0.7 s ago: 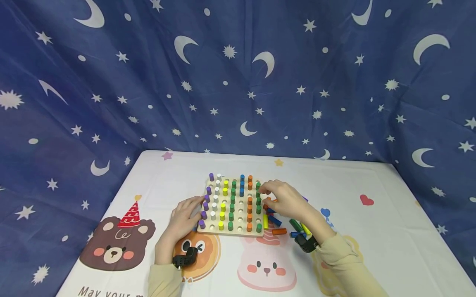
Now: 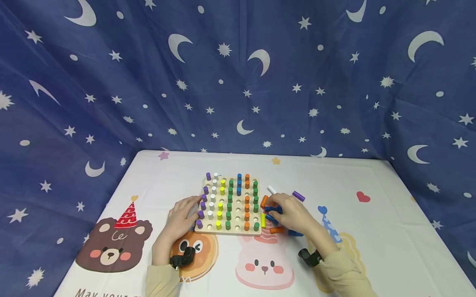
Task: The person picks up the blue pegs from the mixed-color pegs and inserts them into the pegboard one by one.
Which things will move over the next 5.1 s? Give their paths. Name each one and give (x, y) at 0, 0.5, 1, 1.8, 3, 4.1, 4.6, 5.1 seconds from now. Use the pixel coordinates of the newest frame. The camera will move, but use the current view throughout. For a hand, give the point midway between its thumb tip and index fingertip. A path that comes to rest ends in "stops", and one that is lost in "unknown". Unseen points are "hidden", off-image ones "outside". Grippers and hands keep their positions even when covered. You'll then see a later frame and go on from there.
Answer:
blue peg: (271, 219) (269, 218) (268, 217) (269, 216) (267, 209) (257, 200) (251, 195) (246, 192)
right hand: (267, 210) (267, 215) (266, 217) (267, 217) (265, 210) (256, 201) (249, 197) (244, 193)

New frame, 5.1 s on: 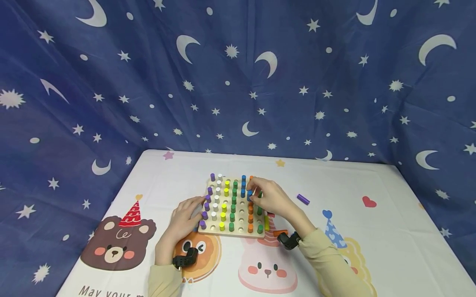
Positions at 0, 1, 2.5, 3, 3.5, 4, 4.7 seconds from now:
blue peg: (251, 194) (244, 197) (243, 198) stops
right hand: (248, 195) (243, 198) (240, 199) (241, 199) (246, 198) (256, 200) (268, 206)

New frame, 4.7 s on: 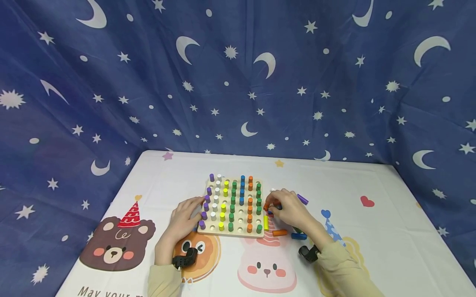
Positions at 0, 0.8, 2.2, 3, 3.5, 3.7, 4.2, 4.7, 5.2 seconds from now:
blue peg: (272, 210) (273, 211) (272, 210) (267, 205) (263, 205) (260, 204) (253, 203) (245, 202) (243, 204)
right hand: (267, 206) (269, 212) (268, 210) (265, 205) (260, 205) (259, 205) (251, 204) (243, 203) (241, 204)

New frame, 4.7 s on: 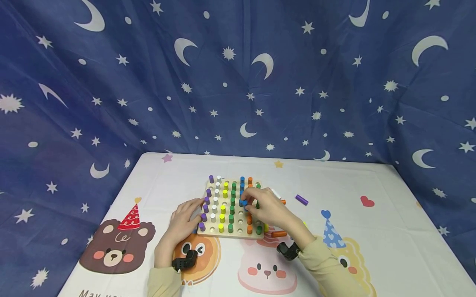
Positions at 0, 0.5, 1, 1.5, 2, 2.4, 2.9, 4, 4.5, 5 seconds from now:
right hand: (243, 204) (241, 205) (239, 207) (239, 208) (240, 208) (240, 208) (247, 208) (272, 208) (281, 207) (281, 206)

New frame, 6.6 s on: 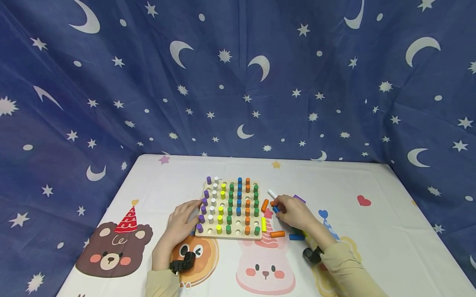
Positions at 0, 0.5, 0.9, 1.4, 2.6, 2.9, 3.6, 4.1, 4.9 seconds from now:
blue peg: (276, 210) (275, 212) (276, 211) (275, 210) (263, 211) (257, 212) (246, 213) (241, 214) (239, 217)
right hand: (273, 211) (273, 212) (274, 211) (273, 212) (261, 213) (254, 214) (244, 214) (240, 215) (238, 217)

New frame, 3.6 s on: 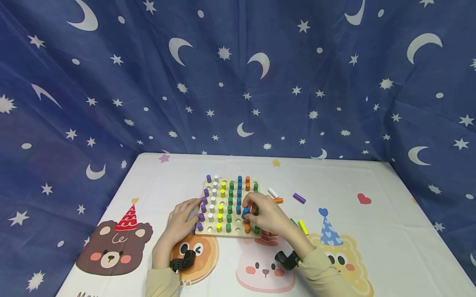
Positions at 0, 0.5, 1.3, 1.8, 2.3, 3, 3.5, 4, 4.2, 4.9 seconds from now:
blue peg: (246, 211) (241, 212) (239, 215) stops
right hand: (244, 213) (240, 214) (238, 215) (238, 215) (237, 216) (251, 217) (272, 220) (283, 226) (285, 228) (292, 234)

